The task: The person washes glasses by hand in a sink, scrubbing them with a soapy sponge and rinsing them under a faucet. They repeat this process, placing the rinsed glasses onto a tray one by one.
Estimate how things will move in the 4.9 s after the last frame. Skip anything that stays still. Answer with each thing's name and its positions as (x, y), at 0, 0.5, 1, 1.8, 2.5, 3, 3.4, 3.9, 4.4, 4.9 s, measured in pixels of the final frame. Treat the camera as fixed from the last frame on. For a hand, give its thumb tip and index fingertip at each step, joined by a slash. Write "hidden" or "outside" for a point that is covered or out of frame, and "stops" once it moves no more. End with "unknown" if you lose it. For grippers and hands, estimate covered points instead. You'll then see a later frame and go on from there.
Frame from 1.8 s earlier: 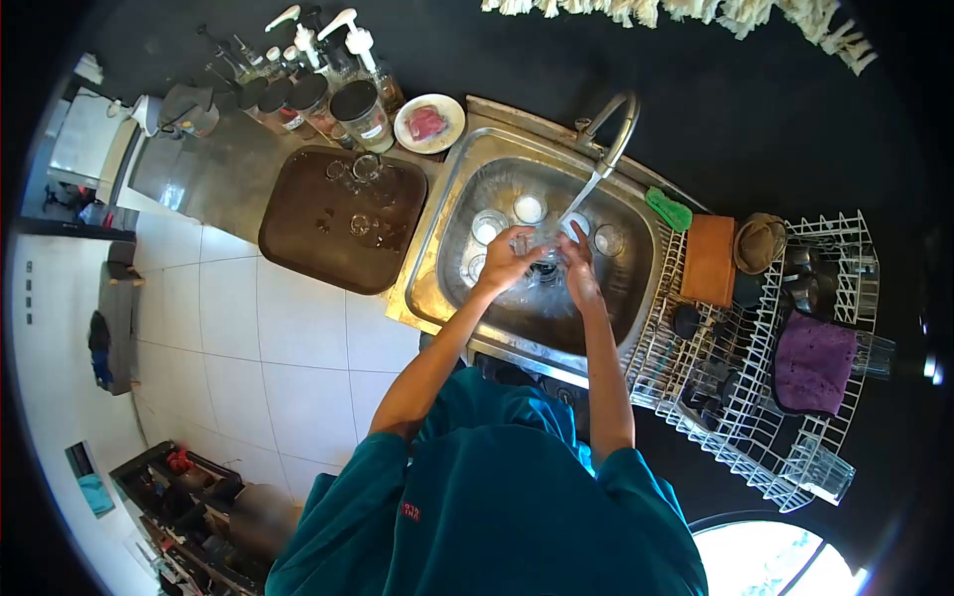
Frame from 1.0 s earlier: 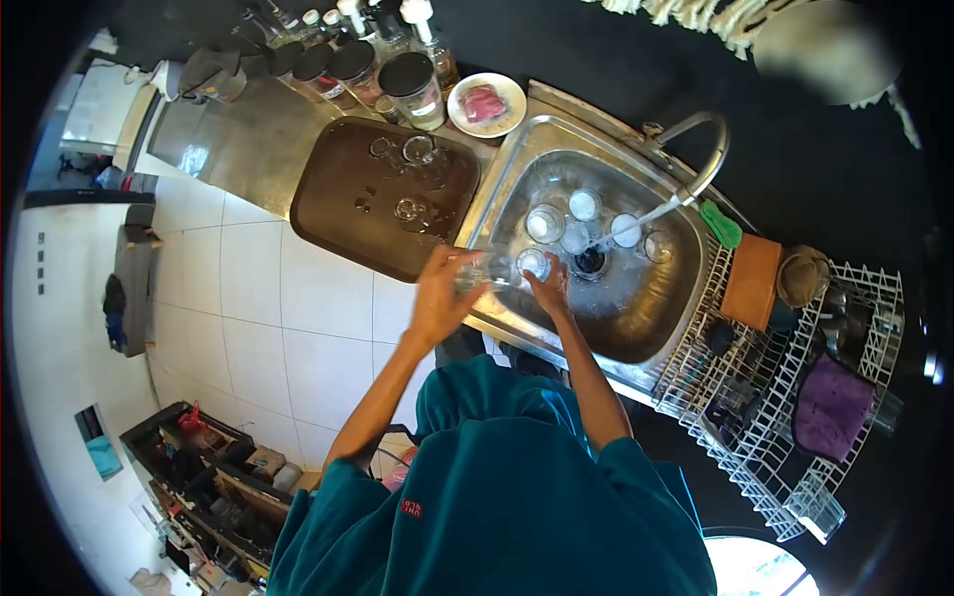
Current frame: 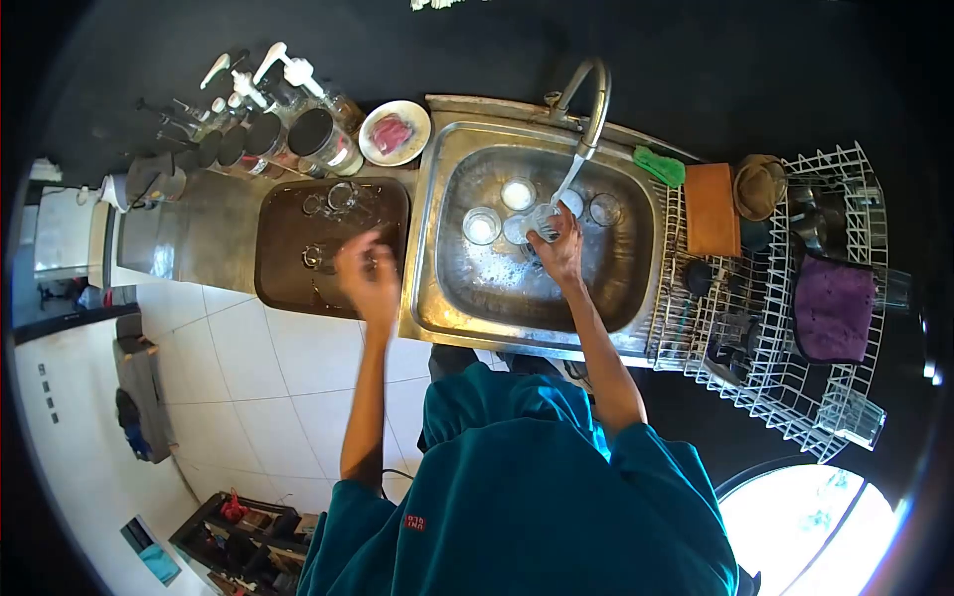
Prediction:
small clear glass: (547, 223) (540, 225) (552, 223) (548, 221) (548, 218) (554, 216) (549, 242) (484, 281) (265, 249) (292, 218)
tall clear faceted glass: (481, 226) (481, 226) (481, 226) (481, 226) (481, 226) (481, 226) (481, 226) (481, 226) (481, 224) (534, 249)
left hand: (384, 249)/(373, 234) (542, 223)/(536, 207) (542, 206)/(555, 215) (535, 199)/(551, 215) (566, 212)/(549, 190) (528, 211)/(539, 207) (549, 263)/(544, 238) (489, 293)/(478, 269) (271, 251)/(254, 239) (297, 218)/(282, 202)
right hand: (530, 236)/(557, 202) (548, 213)/(551, 203) (555, 209)/(557, 207) (551, 206)/(559, 196) (568, 202)/(550, 205) (549, 228)/(559, 184) (559, 248)/(556, 211) (506, 253)/(519, 218) (466, 241)/(494, 203) (510, 261)/(543, 237)

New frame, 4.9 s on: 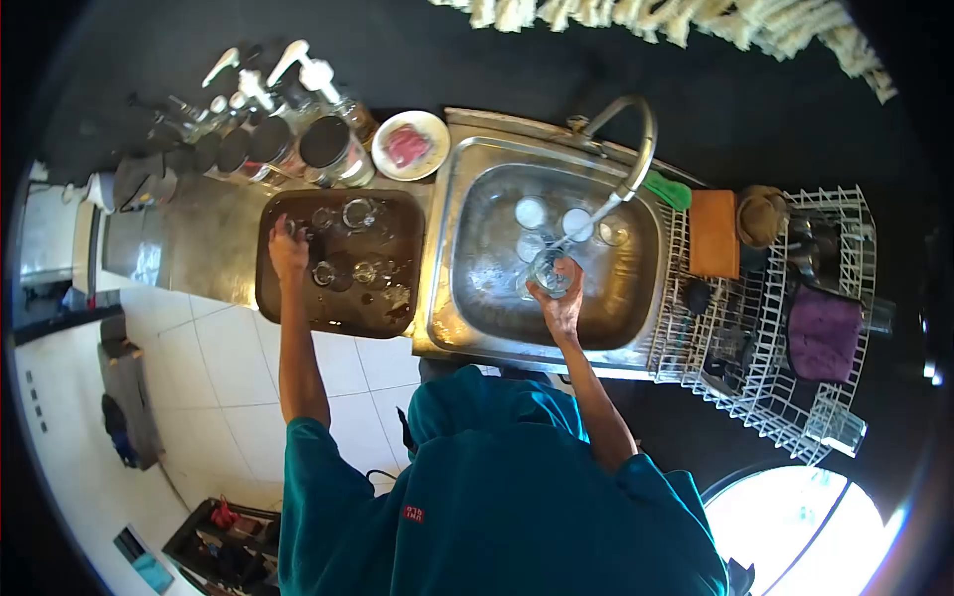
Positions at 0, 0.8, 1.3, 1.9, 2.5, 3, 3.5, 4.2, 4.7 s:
tall clear faceted glass: (553, 273) (569, 250) (572, 260) (568, 254) (591, 247) (595, 246) (597, 254) (577, 238) (573, 250)
left hand: (304, 231)/(287, 213) (584, 278)/(565, 241) (552, 246)/(581, 267) (560, 258)/(571, 258) (608, 266)/(595, 234) (594, 233)/(582, 208) (606, 237)/(584, 222) (554, 260)/(550, 244) (586, 265)/(570, 235)
right hand: (531, 285)/(563, 261) (568, 234)/(588, 213) (571, 235)/(585, 212) (559, 225)/(573, 214) (614, 215)/(585, 217) (625, 248)/(610, 241) (627, 260)/(611, 254) (574, 259)/(607, 209) (577, 245)/(586, 209)

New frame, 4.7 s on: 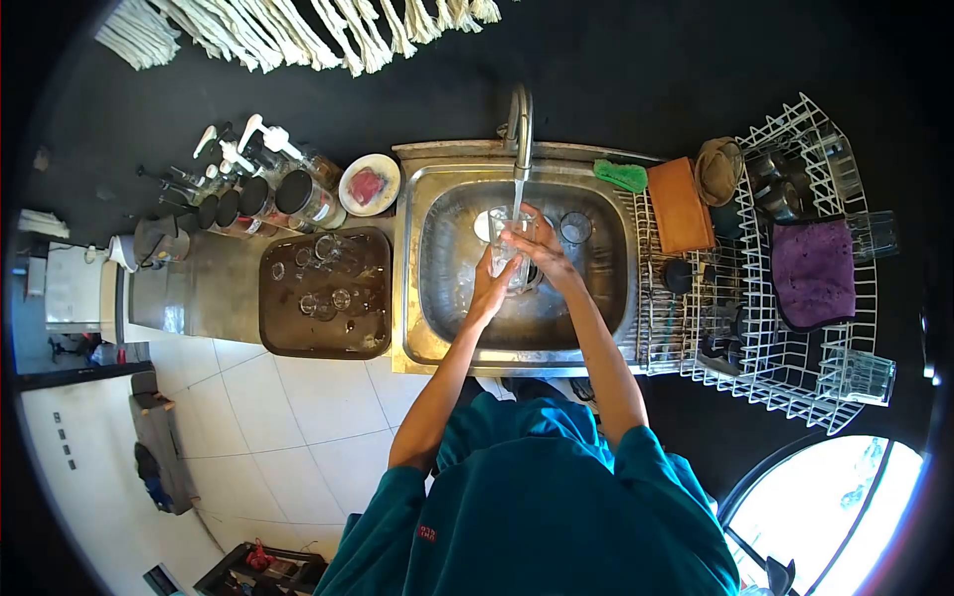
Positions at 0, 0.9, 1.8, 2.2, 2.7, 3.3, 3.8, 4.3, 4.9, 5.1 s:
tall clear faceted glass: (508, 246) (503, 251) (501, 249) (504, 249) (515, 269) (518, 296) (461, 319) (283, 332) (278, 315) (270, 313)
short clear glass: (492, 259) (492, 259) (492, 259) (492, 259) (492, 259) (492, 259) (492, 259) (495, 259) (497, 250) (505, 242)
left hand: (521, 257)/(507, 234) (525, 269)/(511, 252) (523, 270)/(510, 254) (525, 270)/(510, 249) (524, 295)/(506, 280) (520, 316)/(500, 300) (459, 336)/(447, 300) (283, 353)/(266, 323) (285, 326)/(268, 310) (282, 315)/(261, 301)
right hand: (503, 238)/(517, 206) (498, 241)/(514, 210) (502, 237)/(515, 205) (502, 246)/(518, 206) (513, 265)/(530, 249) (524, 282)/(515, 284) (491, 279)/(511, 245) (486, 273)/(500, 245) (489, 262)/(513, 236) (493, 252)/(522, 229)

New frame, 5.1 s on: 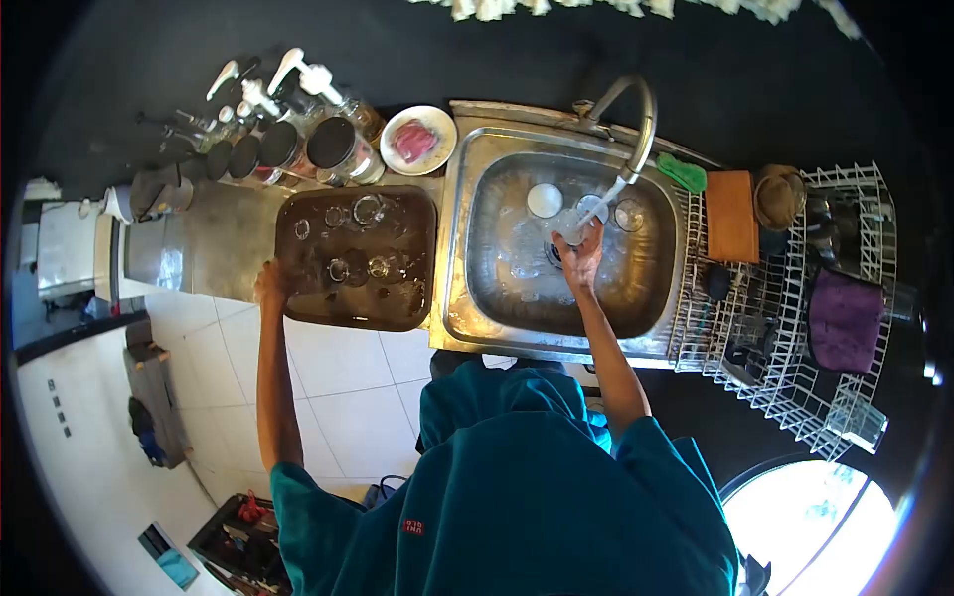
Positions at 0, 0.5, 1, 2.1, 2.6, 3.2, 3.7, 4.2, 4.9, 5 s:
short clear glass: (572, 228) (574, 241) (577, 245) (523, 264) (395, 302) (387, 312) (396, 311) stops
clear glass tumbler: (546, 200) (546, 200) (546, 200) (546, 200) (546, 200) (541, 205) (568, 234) (558, 257) (583, 229) (582, 227)
left hand: (304, 280)/(280, 263) (358, 259)/(336, 248) (584, 261)/(569, 226) (526, 277)/(518, 252) (398, 315)/(381, 292) (394, 321)/(377, 299) (511, 292)/(493, 268) (568, 267)/(555, 249) (571, 249)/(566, 220) (573, 256)/(572, 223)
right hand: (556, 235)/(587, 214) (590, 225)/(585, 221) (596, 225)/(572, 226) (535, 238)/(550, 224) (509, 211)/(526, 172) (532, 221)/(537, 182) (567, 237)/(589, 213) (586, 238)/(568, 241) (578, 241)/(609, 203) (582, 245)/(610, 200)

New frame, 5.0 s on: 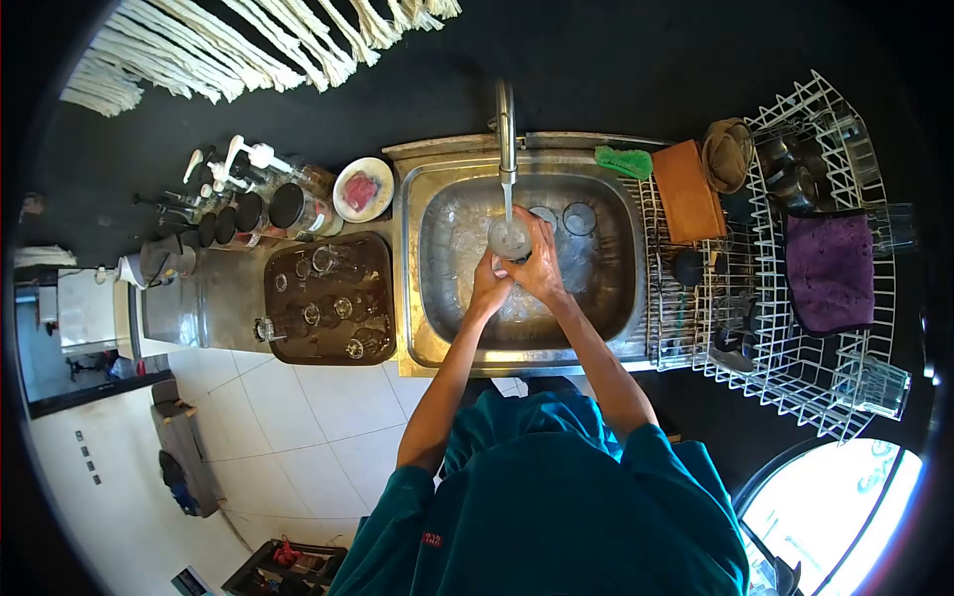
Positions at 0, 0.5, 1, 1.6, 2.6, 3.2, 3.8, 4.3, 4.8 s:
clear glass tumbler: (510, 240) (519, 243) (518, 235) (511, 246) (516, 239) (503, 237) (509, 236) (507, 233) (537, 241)
left hand: (515, 270)/(508, 238) (527, 263)/(506, 232) (522, 261)/(501, 224) (521, 260)/(494, 234) (490, 228)/(506, 236) (477, 224)/(496, 223) (471, 227)/(488, 228) (493, 223)/(495, 223) (536, 200)/(533, 216)
right hand: (507, 256)/(522, 206) (505, 257)/(532, 201) (511, 247)/(525, 215) (500, 240)/(523, 204) (507, 255)/(513, 208) (494, 262)/(509, 211) (497, 261)/(509, 210) (502, 248)/(523, 212) (522, 257)/(540, 219)

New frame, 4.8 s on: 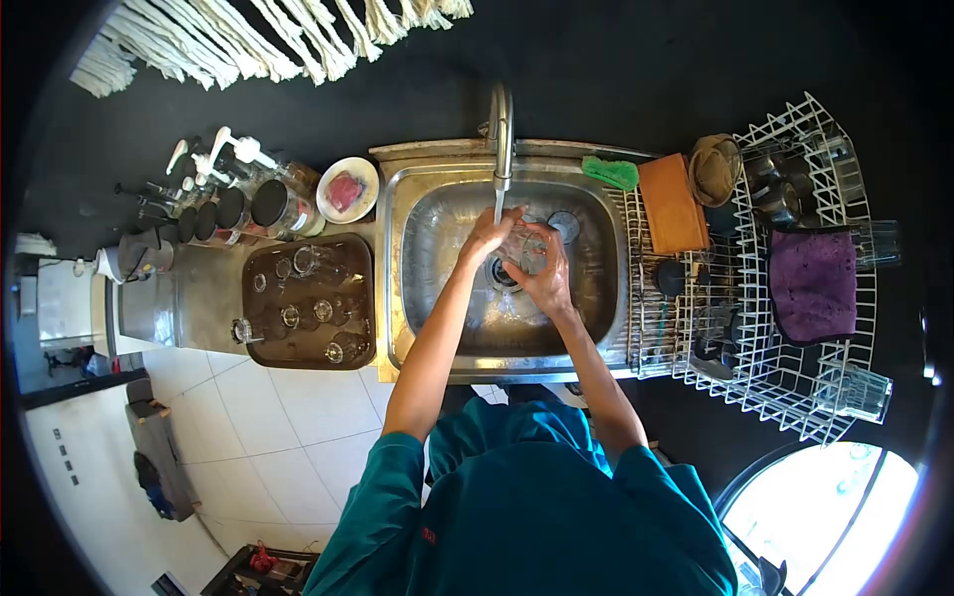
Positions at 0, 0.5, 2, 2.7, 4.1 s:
clear glass tumbler: (523, 249) (490, 245) (280, 362) (280, 346) (291, 352)
clear drinking glass: (527, 229) (527, 229) (512, 249) (495, 262) (492, 249)
left hand: (524, 208)/(520, 224) (464, 227)/(485, 231) (294, 364)/(272, 351) (294, 349)/(273, 334) (496, 268)/(479, 240)
right hand: (510, 264)/(529, 227) (479, 255)/(501, 209) (497, 265)/(519, 229) (466, 271)/(510, 243) (495, 238)/(501, 228)

